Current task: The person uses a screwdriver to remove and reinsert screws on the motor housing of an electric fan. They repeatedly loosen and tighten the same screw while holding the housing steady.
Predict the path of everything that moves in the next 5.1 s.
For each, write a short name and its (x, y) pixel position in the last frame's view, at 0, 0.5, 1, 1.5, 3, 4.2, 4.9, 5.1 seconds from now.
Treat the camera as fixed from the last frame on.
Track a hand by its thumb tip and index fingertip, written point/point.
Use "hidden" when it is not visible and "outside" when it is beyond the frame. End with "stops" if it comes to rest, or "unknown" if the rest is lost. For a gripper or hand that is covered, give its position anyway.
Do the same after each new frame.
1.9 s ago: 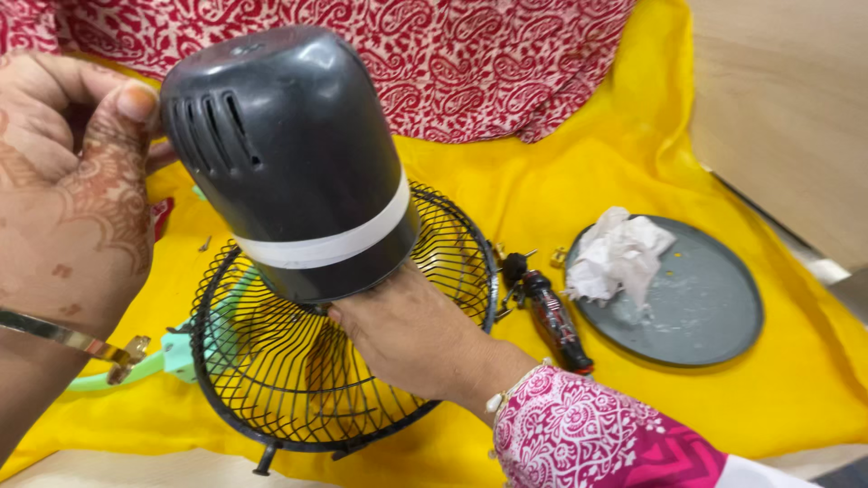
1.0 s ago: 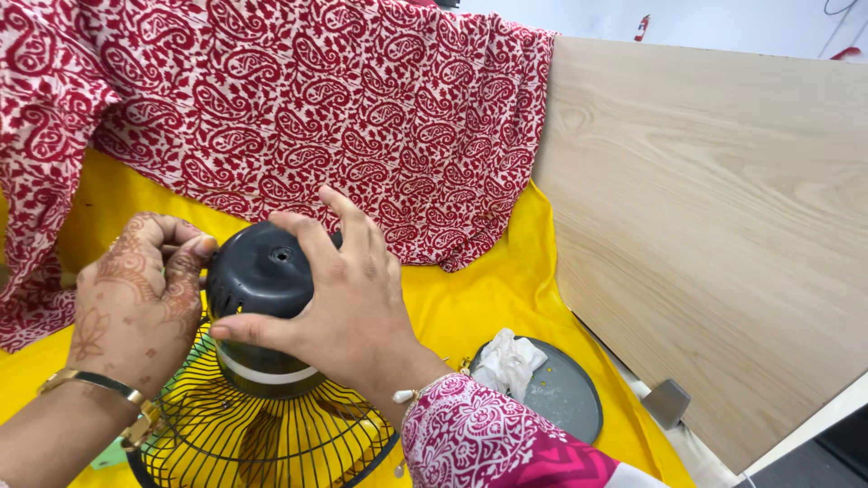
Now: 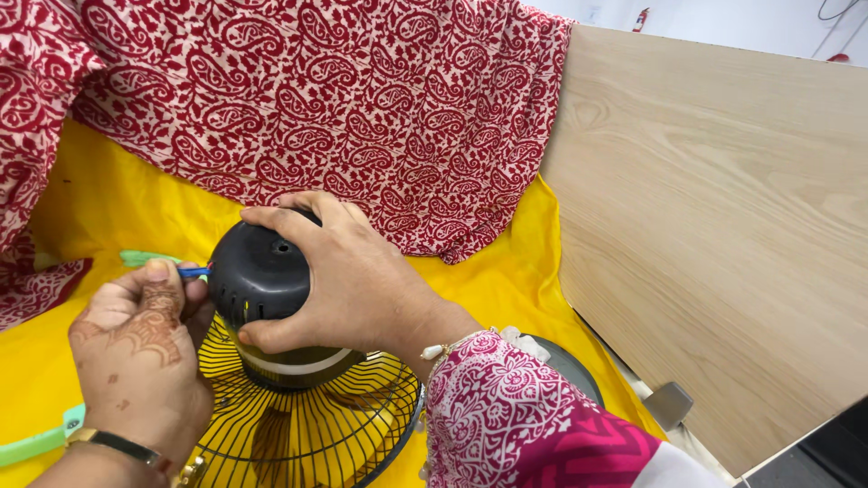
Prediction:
black fan motor housing: (278, 298) (274, 301) (279, 302) (286, 305) (293, 311) (302, 301) (302, 305) (305, 310)
red and black wires with blue sleeve: (193, 272) (178, 264) (193, 286) (206, 305) (169, 273) (237, 275) (235, 293) (249, 300)
left hand: (163, 265)/(170, 271) (210, 266)/(195, 259) (196, 289)/(199, 287) (193, 314)/(210, 297) (41, 169)/(86, 194) (292, 330)/(260, 225) (288, 356)/(256, 243) (316, 356)/(263, 253)
right hand: (250, 341)/(248, 215) (246, 341)/(245, 213) (261, 351)/(249, 229) (272, 353)/(258, 236) (285, 344)/(289, 219) (318, 310)/(329, 217) (298, 314)/(318, 237) (300, 313)/(316, 244)

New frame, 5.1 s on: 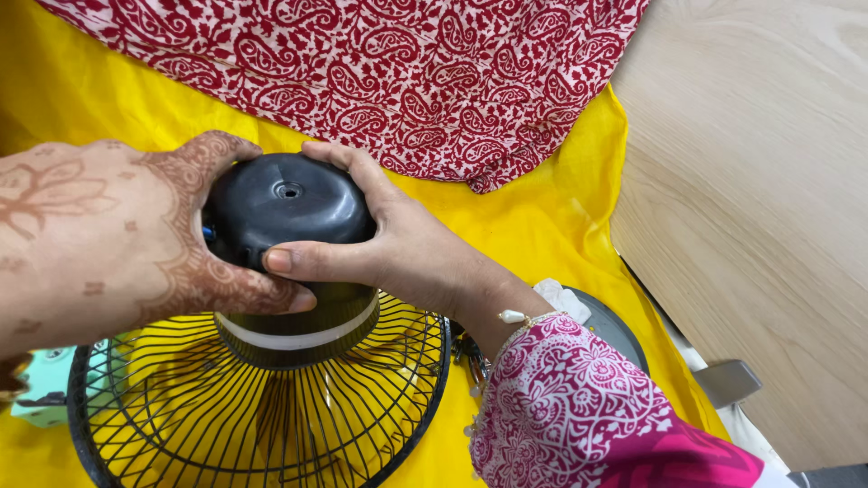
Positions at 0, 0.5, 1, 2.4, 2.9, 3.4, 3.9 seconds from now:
black fan motor housing: (290, 251) (304, 265) (297, 262) (289, 256) (272, 244) (256, 233) (230, 223)
red and black wires with blue sleeve: (208, 233) hidden hidden (142, 223) (133, 189) (106, 188) (63, 195)
left hand: (304, 315)/(237, 164) (318, 350)/(250, 191) (302, 318)/(247, 177) (287, 316)/(241, 248) (249, 262)/(236, 199) (231, 246)/(206, 176) (187, 222)/(173, 161)
right hand: (274, 264)/(309, 156) (272, 306)/(317, 191) (296, 283)/(336, 186) (352, 305)/(351, 278) (355, 293)/(352, 247) (354, 321)/(374, 242) (365, 297)/(363, 247)

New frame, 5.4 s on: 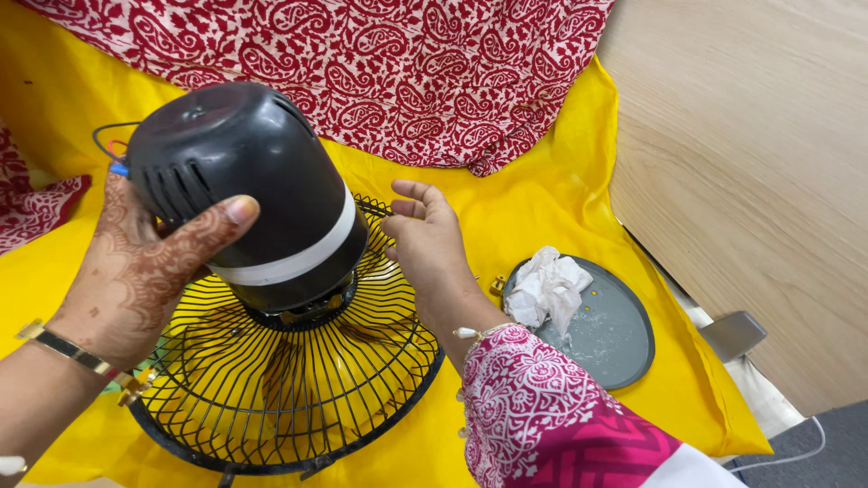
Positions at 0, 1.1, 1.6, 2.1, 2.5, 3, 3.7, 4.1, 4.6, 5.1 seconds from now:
black fan motor housing: (254, 197) (284, 231) (289, 230) (299, 238) (287, 256) (302, 269) (295, 272) (280, 262) (279, 251) (284, 250)
red and black wires with blue sleeve: (117, 160) (191, 238) (194, 228) (208, 235) (195, 250) (217, 237) (263, 193) (273, 174) (251, 156) (259, 157)
left hand: (244, 210)/(196, 146) (311, 299)/(217, 210) (296, 323)/(237, 217) (301, 330)/(248, 216) (249, 264)/(234, 235) (271, 262)/(274, 232) (257, 208)/(301, 221) (237, 193)/(277, 206) (211, 170)/(252, 190) (250, 181)/(265, 193)
right hand: (382, 219)/(396, 183) (269, 270)/(318, 169) (265, 257)/(349, 190) (309, 292)/(317, 162) (293, 331)/(322, 197) (301, 338)/(343, 210) (285, 354)/(352, 206) (279, 354)/(349, 206) (299, 275)/(367, 181) (279, 332)/(335, 197)

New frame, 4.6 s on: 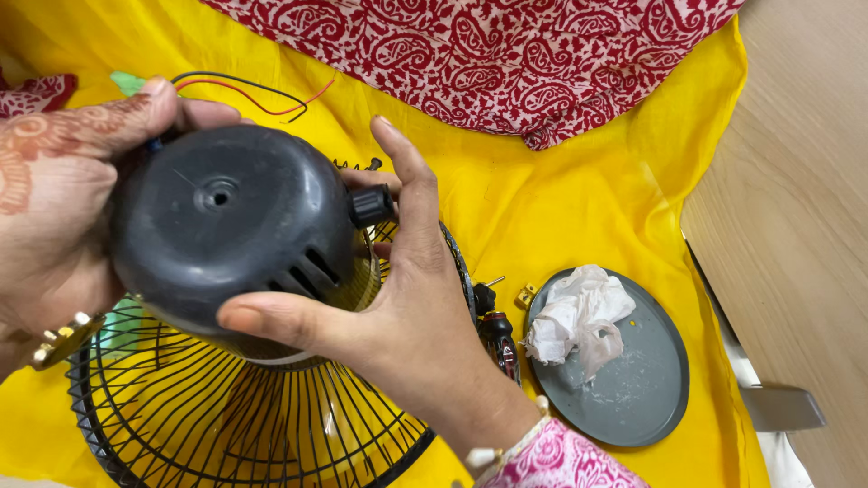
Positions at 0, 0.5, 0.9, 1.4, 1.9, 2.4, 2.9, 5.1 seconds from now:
black fan motor housing: (237, 237) (242, 241) (239, 250) (235, 264) (225, 249) (175, 291) (170, 304) (278, 256)
red and black wires with blue sleeve: (203, 80) (214, 85) (174, 128) (135, 85) (160, 79) (119, 104) (104, 125) hidden
left hand: (154, 85)/(221, 123) (204, 119)/(233, 136) (206, 150)/(227, 145) (125, 138)/(186, 136) (144, 101)/(177, 110) (114, 32)/(148, 71) (90, 119)/(23, 43) (170, 188)/(210, 160)
right hand: (222, 345)/(384, 148) (208, 380)/(326, 178) (180, 351)/(307, 159) (183, 348)/(306, 146) (227, 348)/(359, 180) (106, 294)/(305, 140) (63, 308)/(280, 156) (491, 353)/(477, 340)

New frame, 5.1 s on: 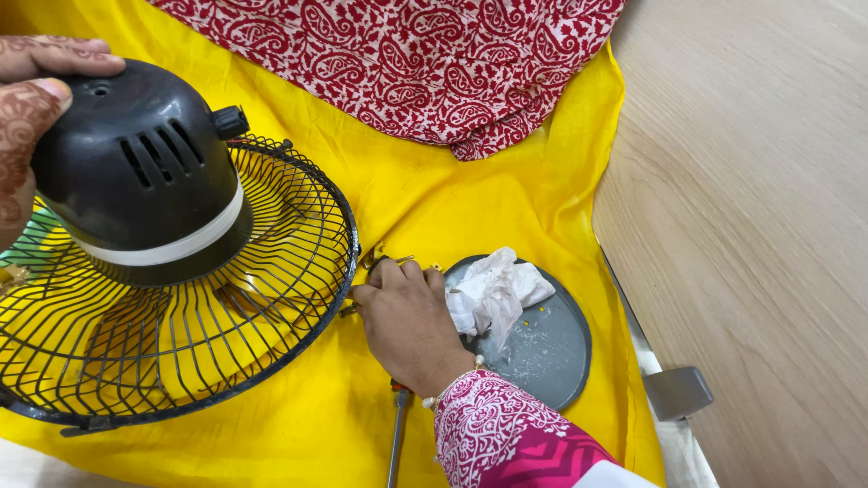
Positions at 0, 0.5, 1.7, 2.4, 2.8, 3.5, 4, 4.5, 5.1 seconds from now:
black fan motor housing: (142, 169) (149, 171) (92, 167) (90, 164) (91, 168) (81, 167) (92, 175) (92, 177) (114, 175)
short metal screw: hidden hidden (92, 43) (71, 101) hidden hidden (44, 93) hidden hidden
left hand: (43, 89)/(88, 84) (61, 99)/(91, 57) (110, 176)/(71, 80) (117, 180)/(78, 83) (115, 178)/(73, 80) (106, 180)/(64, 82) (112, 183)/(63, 91) (100, 182)/(70, 103) (103, 187)/(110, 130)
right hand: (369, 312)/(361, 304) (358, 316)/(361, 312) (80, 53)/(80, 29) (85, 111)/(61, 83) (49, 103)/(49, 86) (74, 105)/(80, 96) (90, 98)/(71, 95) (82, 95)/(77, 85) (311, 190)/(307, 180)

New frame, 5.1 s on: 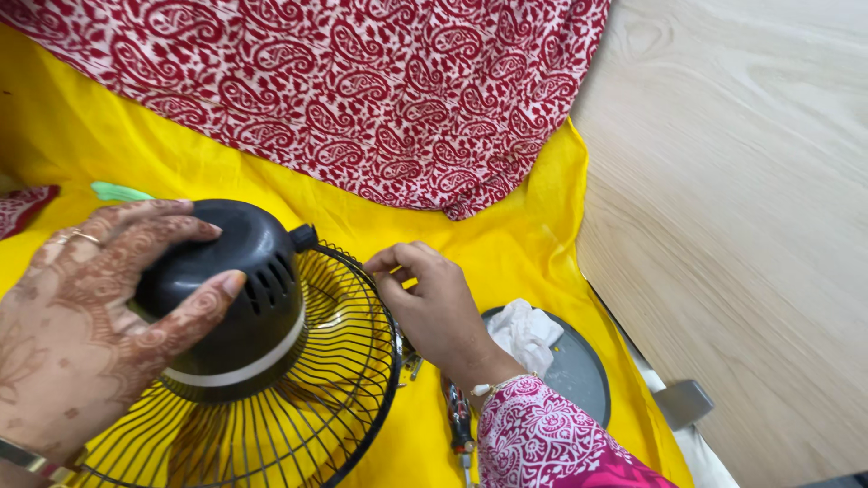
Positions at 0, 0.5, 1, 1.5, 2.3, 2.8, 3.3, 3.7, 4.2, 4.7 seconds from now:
black fan motor housing: (224, 296) (240, 287) (268, 289) (268, 287) (221, 319) (224, 314) (223, 315) (226, 320) (216, 317) (223, 320)
long thin metal screw: hidden hidden hidden (418, 311) (220, 206) (214, 217) (203, 233) (213, 235) (202, 231) (205, 235)
left hand: (212, 307)/(221, 256) (227, 269)/(204, 238) (256, 279)/(229, 233) (252, 278)/(225, 234) (226, 289)/(182, 233) (218, 290)/(180, 228) (219, 290)/(186, 226) (215, 254)/(202, 243) (196, 259)/(186, 222) (199, 261)/(193, 231)
right hand: (381, 276)/(372, 266) (479, 322)/(468, 313) (445, 326)/(438, 325) (432, 308)/(429, 301) (244, 211)/(221, 209) (236, 213)/(204, 197) (205, 208)/(197, 204) (206, 205)/(203, 204) (197, 198)/(190, 199) (198, 206)/(191, 204)

